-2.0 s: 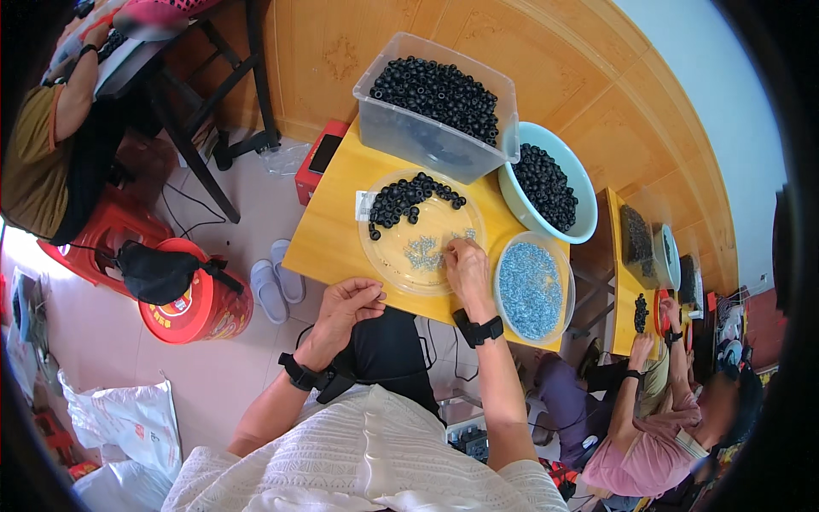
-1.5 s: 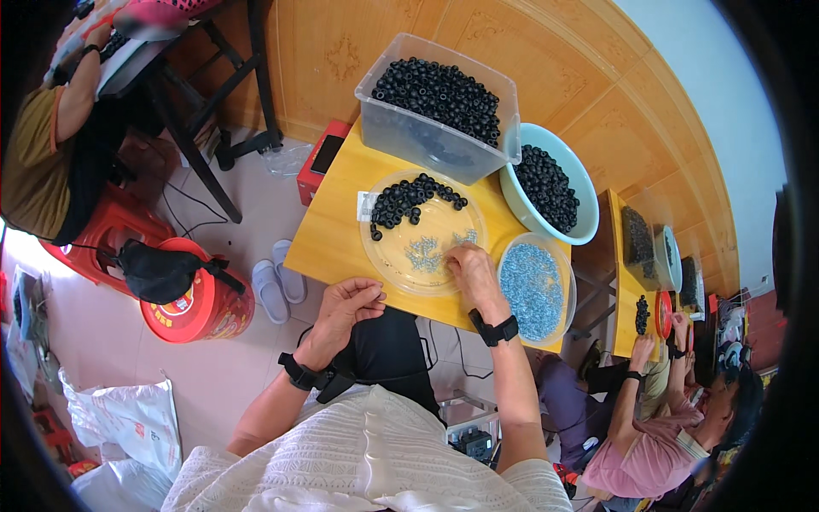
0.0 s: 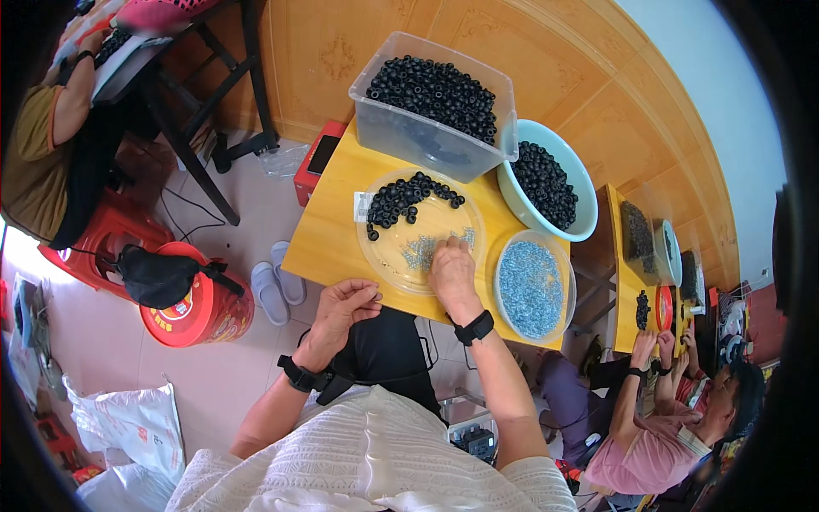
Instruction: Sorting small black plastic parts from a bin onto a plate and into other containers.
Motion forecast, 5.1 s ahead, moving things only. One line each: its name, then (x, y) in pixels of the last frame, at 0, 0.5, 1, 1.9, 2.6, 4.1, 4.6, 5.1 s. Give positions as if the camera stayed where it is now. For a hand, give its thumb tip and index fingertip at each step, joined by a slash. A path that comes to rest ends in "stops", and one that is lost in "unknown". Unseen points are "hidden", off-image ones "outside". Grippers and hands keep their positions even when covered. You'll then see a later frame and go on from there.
small black plastic insert: hidden hidden hidden hidden hidden hidden (440, 217) (460, 244)
left hand: (370, 289)/(375, 286) (370, 287)/(377, 281) (380, 292)/(385, 283) (378, 300)/(386, 291) (382, 304)/(390, 293) (365, 295)/(372, 286) (367, 296)/(374, 286) (381, 292)/(390, 283)
right hand: (441, 258)/(441, 253) (442, 262)/(445, 256) (398, 300)/(395, 293) (398, 302)/(395, 298) (400, 300)/(402, 296) (462, 230)/(456, 223) (449, 226)/(445, 219) (466, 244)/(462, 232)

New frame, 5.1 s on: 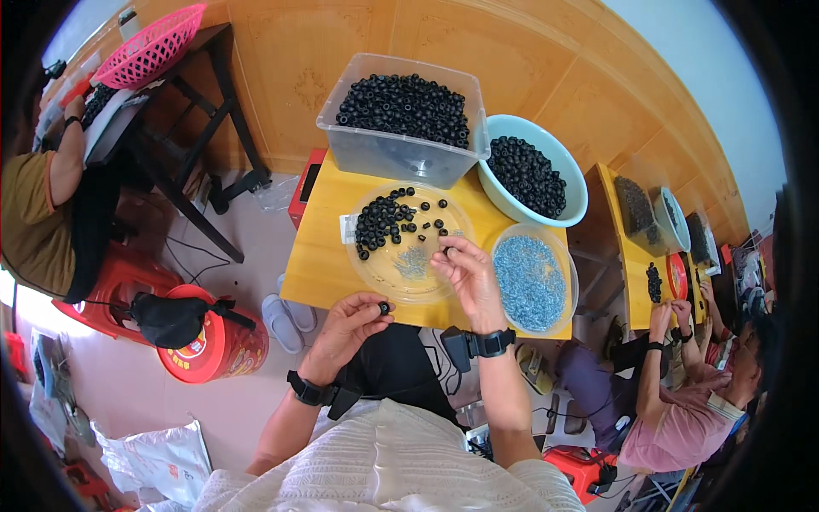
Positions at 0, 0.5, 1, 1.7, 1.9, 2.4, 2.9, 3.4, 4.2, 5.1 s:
black plastic wheel: (384, 307) (406, 299) (411, 304) (416, 307) (417, 307) (418, 312) (414, 314) (410, 303) (416, 310) hidden
small black plastic insert: (445, 251) (438, 284) (417, 302) hidden hidden hidden hidden hidden hidden hidden
left hand: (374, 308)/(382, 298) (396, 300)/(404, 290) (404, 305)/(409, 293) (411, 311)/(414, 301) (408, 309)/(414, 299) (412, 315)/(417, 304) (411, 316)/(414, 304) (407, 310)/(408, 297) (409, 311)/(415, 316) (394, 307)/(399, 305)
right hand: (451, 250)/(445, 239) (440, 292)/(436, 277) (428, 305)/(425, 294) (434, 306)/(431, 289) (436, 306)/(434, 289) (434, 310)/(429, 296) (421, 314)/(419, 302) (419, 311)/(420, 302) (418, 317)/(425, 311) (463, 231)/(463, 223)

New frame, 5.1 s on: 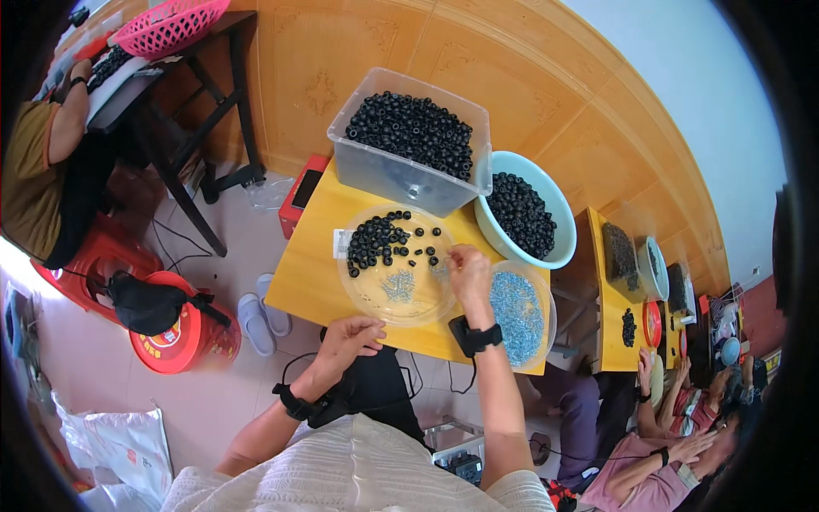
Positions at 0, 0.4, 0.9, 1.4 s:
black plastic wheel: (434, 261) (432, 259) (381, 312) (367, 319)
left hand: (378, 327)/(382, 325) (374, 327)/(379, 325) (374, 313)/(380, 302) (363, 318)/(368, 310)
right hand: (452, 261)/(454, 253) (436, 262)/(435, 251) (390, 319)/(392, 294) (436, 308)/(442, 307)

